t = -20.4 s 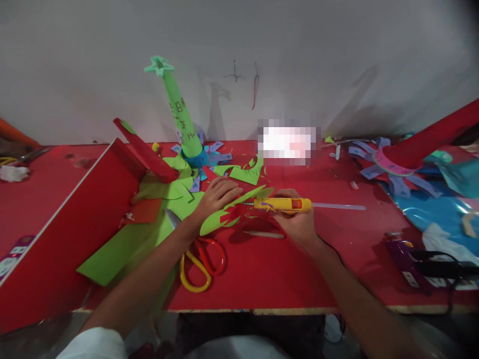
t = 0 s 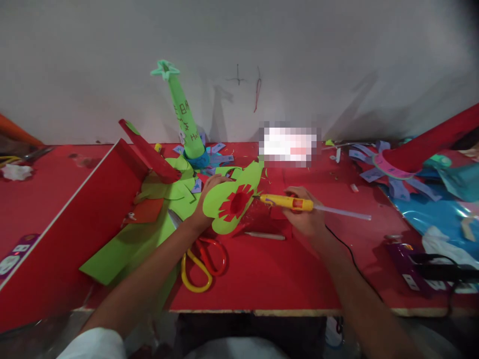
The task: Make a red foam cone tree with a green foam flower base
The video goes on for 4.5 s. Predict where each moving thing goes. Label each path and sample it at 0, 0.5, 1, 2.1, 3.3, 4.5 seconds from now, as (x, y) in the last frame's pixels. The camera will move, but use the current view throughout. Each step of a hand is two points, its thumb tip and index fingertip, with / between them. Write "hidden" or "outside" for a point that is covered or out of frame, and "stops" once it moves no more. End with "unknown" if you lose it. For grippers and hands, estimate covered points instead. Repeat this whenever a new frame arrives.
yellow hot glue gun: (289, 202) (305, 185) (300, 188) (308, 190) stops
red foam cone with green flower base: hidden (237, 199) (239, 199) (250, 199) (266, 189) (278, 191)
right hand: (280, 202)/(282, 194) (302, 187)/(310, 197) (305, 183)/(306, 198) (272, 200)/(269, 198) (260, 210)/(263, 202) (266, 202)/(268, 203)

